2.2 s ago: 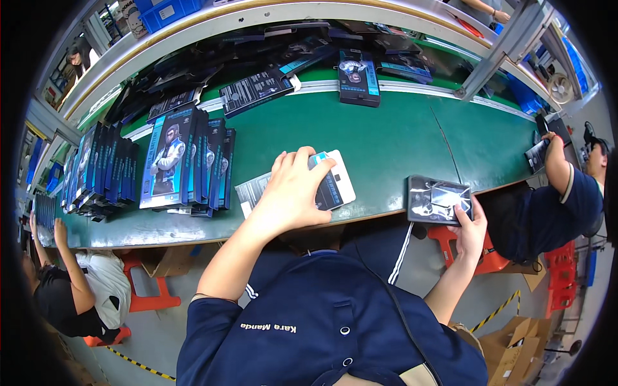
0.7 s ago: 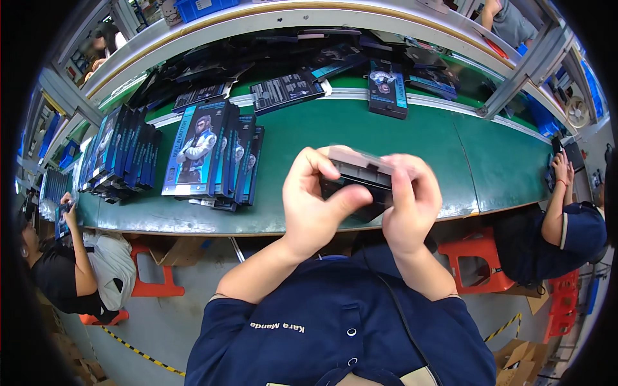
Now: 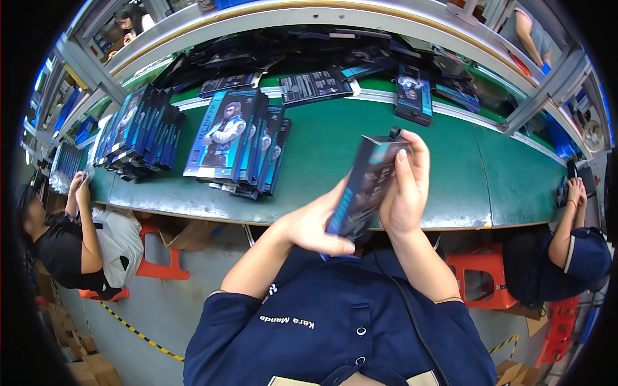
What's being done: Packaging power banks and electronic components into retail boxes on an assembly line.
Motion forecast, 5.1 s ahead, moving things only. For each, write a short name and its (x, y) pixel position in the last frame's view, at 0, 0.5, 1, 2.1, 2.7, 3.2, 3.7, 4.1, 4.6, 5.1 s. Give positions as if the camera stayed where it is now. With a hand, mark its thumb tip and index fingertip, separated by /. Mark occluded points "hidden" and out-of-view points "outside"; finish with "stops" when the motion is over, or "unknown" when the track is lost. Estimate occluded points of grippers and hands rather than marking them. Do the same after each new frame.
blue and black battery box: (367, 188) (219, 133) (163, 122) (160, 128) stops
stack of blue battery boxes: (241, 145) (247, 140) (178, 132) (184, 142) stops
blue and black battery box: hidden hidden hidden hidden hidden (332, 73) (341, 138) stops
left hand: (361, 242)/(364, 149) (243, 163)/(207, 114) (231, 128)/(209, 100) (303, 96)/(283, 82) (303, 95)/(285, 75) (300, 97)/(275, 66) (302, 99)/(281, 75) (302, 98)/(282, 77) (307, 103)/(286, 73) (305, 98)/(286, 76)
right hand: (389, 155)/(408, 132) (264, 193)/(265, 156) (229, 180)/(222, 159) (333, 13)/(328, 2) (333, 14)/(319, 7) (306, 59)/(298, 48) (341, 23)/(336, 18) (346, 28)/(337, 20) (366, 18)/outside (362, 26)/(362, 3)

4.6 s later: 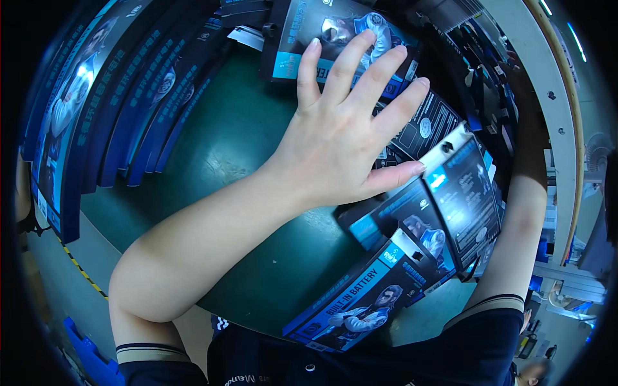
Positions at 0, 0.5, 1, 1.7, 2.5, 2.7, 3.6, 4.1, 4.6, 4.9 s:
blue and black battery box: (343, 43) (338, 53) (338, 48) (353, 101) stops
blue and black battery box: (362, 299) (362, 299) (362, 299) (362, 299) (362, 299) (362, 299) (362, 299) (362, 299) (360, 337) (366, 347)
small bundle of blue battery boxes: hidden hidden hidden hidden (484, 295) (478, 294) outside (54, 85) (57, 77) (57, 77)
left hand: (410, 168)/(419, 92) (405, 144)/(414, 94) (411, 174)/(417, 111) (408, 210)/(447, 153) (469, 177)/(466, 107) (363, 311)/(393, 256) outside/(344, 330) unknown
right hand: (494, 63)/(512, 52) (475, 59)/(492, 39) (488, 73)/(500, 64) (430, 319)/(460, 269) (466, 288)/(504, 283) (471, 292)/(498, 282) outside/(475, 321) (115, 51)/outside (318, 290)/(343, 266) (366, 324)/(393, 325)

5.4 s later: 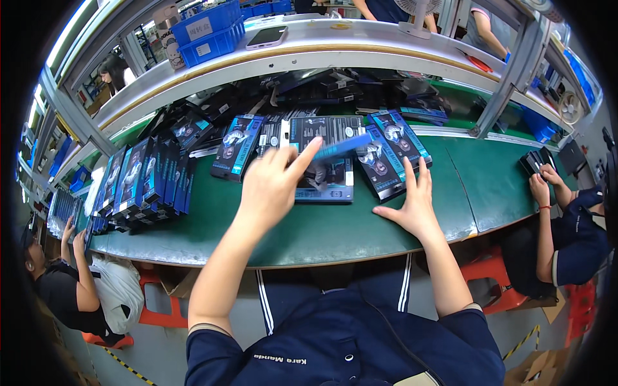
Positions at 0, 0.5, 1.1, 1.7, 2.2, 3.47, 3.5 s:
blue and black battery box: (333, 152) (317, 116) stops
blue and black battery box: (323, 181) (315, 176) (304, 163) stops
blue and black battery box: (379, 164) (381, 155) (394, 212) (393, 201) (384, 193) (381, 201) (379, 202)
left hand: (293, 178)/(317, 144) (329, 200)/(329, 158) (340, 194)/(337, 158) (328, 176)/(323, 149) (289, 144)/(288, 131) (352, 228)/(356, 193) (352, 228)/(356, 189)
right hand: (378, 209)/(409, 157) (385, 190)/(399, 160) (449, 182)/(426, 183) (444, 180)/(430, 179) (434, 178)/(426, 174) (410, 188)/(408, 180) (410, 188)/(408, 180)

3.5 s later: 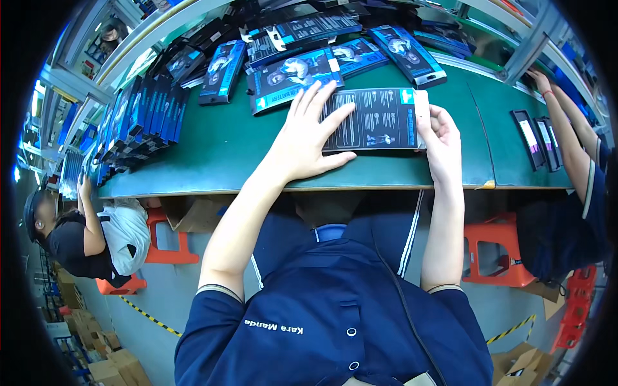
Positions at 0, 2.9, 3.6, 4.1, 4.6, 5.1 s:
blue and black battery box: (372, 120) (339, 127) (349, 135) (338, 133) (343, 118) (333, 117)
black tray with foil-wrapped battery: (528, 139) (528, 139) (505, 187) (434, 104) (368, 94) hidden
right hand: (417, 114)/(416, 105) (585, 270)/(601, 250) (517, 190)/(520, 189) (455, 115)/(465, 102) (373, 100)/(396, 50) (358, 99)/(347, 73)

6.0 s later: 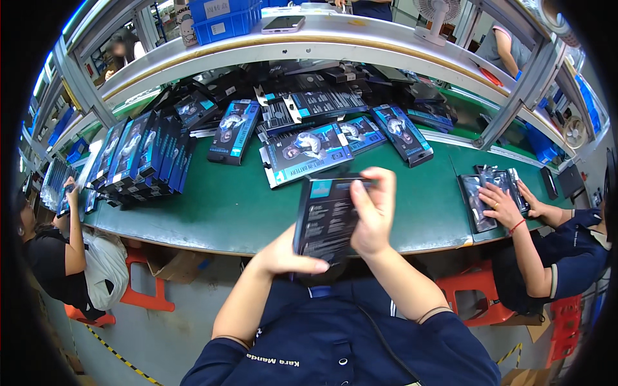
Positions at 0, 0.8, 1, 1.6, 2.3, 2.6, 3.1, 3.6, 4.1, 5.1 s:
blue and black battery box: (308, 152) (352, 209) (371, 232) (343, 233) (331, 237) (362, 211) (348, 194) (338, 207) (234, 196) (229, 204)
blue and black battery box: (330, 220) (232, 203) (232, 203) (232, 203) (232, 203) (232, 203) (232, 203) (232, 203) hidden hidden
blue and black battery box: (359, 133) (359, 133) (359, 133) (359, 133) (359, 133) (359, 133) (359, 133) (359, 133) (354, 168) (326, 228)
black tray with foil-wrapped battery: (477, 203) (477, 203) (467, 201) (447, 232) (424, 209) (415, 161) hidden hidden hidden hidden
black tray with foil-wrapped battery: hidden (485, 188) (485, 188) (485, 188) (485, 188) (485, 188) (485, 188) (485, 188) (485, 188) (454, 221)
left hand: (328, 267)/(328, 197) (331, 270)/(357, 244) (360, 265)/(375, 258) (362, 269)/(381, 216) (353, 275)/(371, 186) (385, 242)/(366, 155) (361, 221)/(315, 188) (326, 214)/(304, 190) (260, 216)/(226, 180) (352, 259)/(359, 208)
right hand: (344, 186)/(357, 171) (443, 212)/(444, 203) (459, 225)/(462, 220) (457, 253)/(468, 237) (439, 239)/(451, 193) (383, 209)/(406, 183) (362, 197)/(357, 176) (341, 221)/(371, 208) (345, 208)/(355, 175) (473, 227)/(494, 213)

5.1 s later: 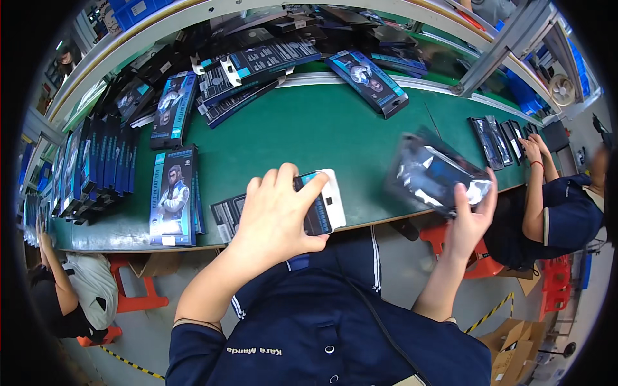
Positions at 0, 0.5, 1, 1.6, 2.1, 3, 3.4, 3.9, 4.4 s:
blue and black battery box: (280, 207) (292, 218) (317, 196) (298, 171) (284, 184) (166, 204) stops
blue and black battery box: (367, 83) (367, 83) (367, 83) (367, 83) (367, 83) (299, 196) (301, 194) (314, 216) (326, 192)
black tray with foil-wrapped battery: (437, 179) (394, 176) (338, 180) hidden hidden hidden hidden hidden hidden
black tray with foil-wrapped battery: (486, 143) (486, 143) (486, 143) (486, 143) (486, 143) (466, 152) (444, 197) (390, 153) (344, 161)
left hand: (319, 235)/(319, 175) (318, 258)/(301, 150) (357, 224)/(294, 112) (279, 156)/(248, 147) (300, 248)/(275, 154) (297, 200)/(287, 159) (336, 218)/(338, 159) (335, 247)/(305, 128) (361, 216)/(271, 108)
right hand: (460, 186)/(484, 170) (427, 183)/(465, 146) (350, 193)/(364, 112) (322, 162)/(334, 145) (295, 145)/(312, 104) (469, 165)/(475, 168) (466, 197)/(473, 183) (432, 157)/(446, 129) (344, 185)/(363, 132)

